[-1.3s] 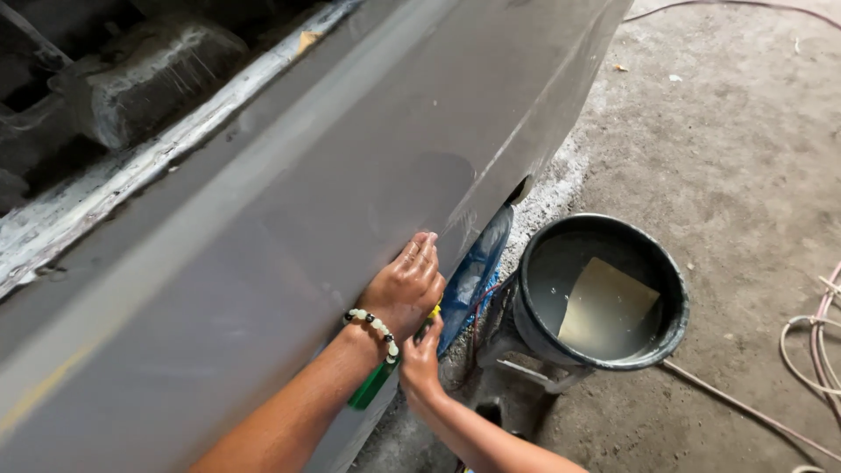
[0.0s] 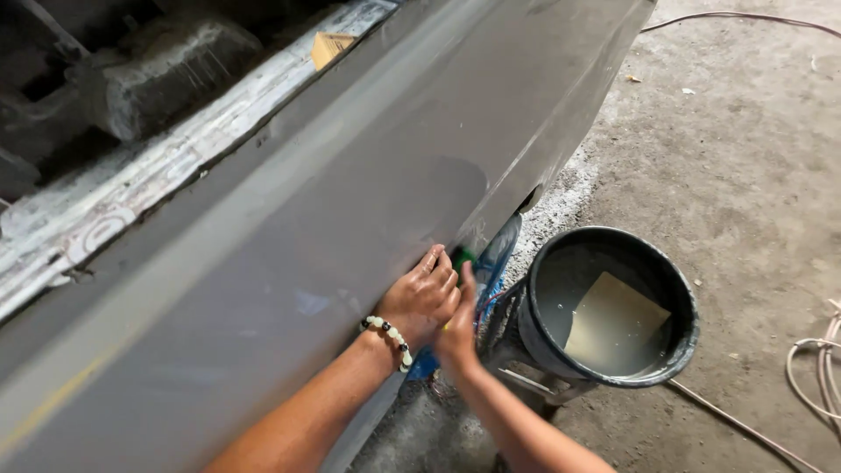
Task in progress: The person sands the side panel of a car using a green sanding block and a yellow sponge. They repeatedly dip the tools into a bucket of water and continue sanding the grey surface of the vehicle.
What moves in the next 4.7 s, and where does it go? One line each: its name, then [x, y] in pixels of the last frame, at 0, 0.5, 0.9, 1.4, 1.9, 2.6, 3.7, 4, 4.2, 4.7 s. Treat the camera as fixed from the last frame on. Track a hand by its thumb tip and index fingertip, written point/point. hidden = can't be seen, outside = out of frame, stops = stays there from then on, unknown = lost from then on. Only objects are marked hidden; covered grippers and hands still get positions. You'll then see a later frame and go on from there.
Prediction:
green sanding block: [440, 296] [454, 292] [462, 283] [432, 315] [453, 294] [440, 318] [436, 332] [540, 314] [579, 321] [584, 352]
yellow sponge: [447, 325] [447, 330] [446, 324] [448, 319] [447, 328] [451, 325] [454, 317] [499, 286] [561, 296] [553, 322]
left hand: [445, 303]/[447, 281] [445, 304]/[443, 284] [446, 304]/[447, 281] [446, 302]/[446, 283] [444, 305]/[446, 281] [449, 300]/[449, 277] [456, 295]/[456, 280] [491, 279]/[497, 267] [556, 305]/[556, 287] [561, 327]/[548, 319]
right hand: [441, 291]/[469, 263] [448, 285]/[473, 259] [456, 277]/[483, 253] [439, 301]/[465, 269] [440, 292]/[470, 264] [431, 303]/[463, 275] [438, 312]/[470, 288] [539, 287]/[542, 272] [578, 286]/[565, 282] [576, 316]/[570, 326]

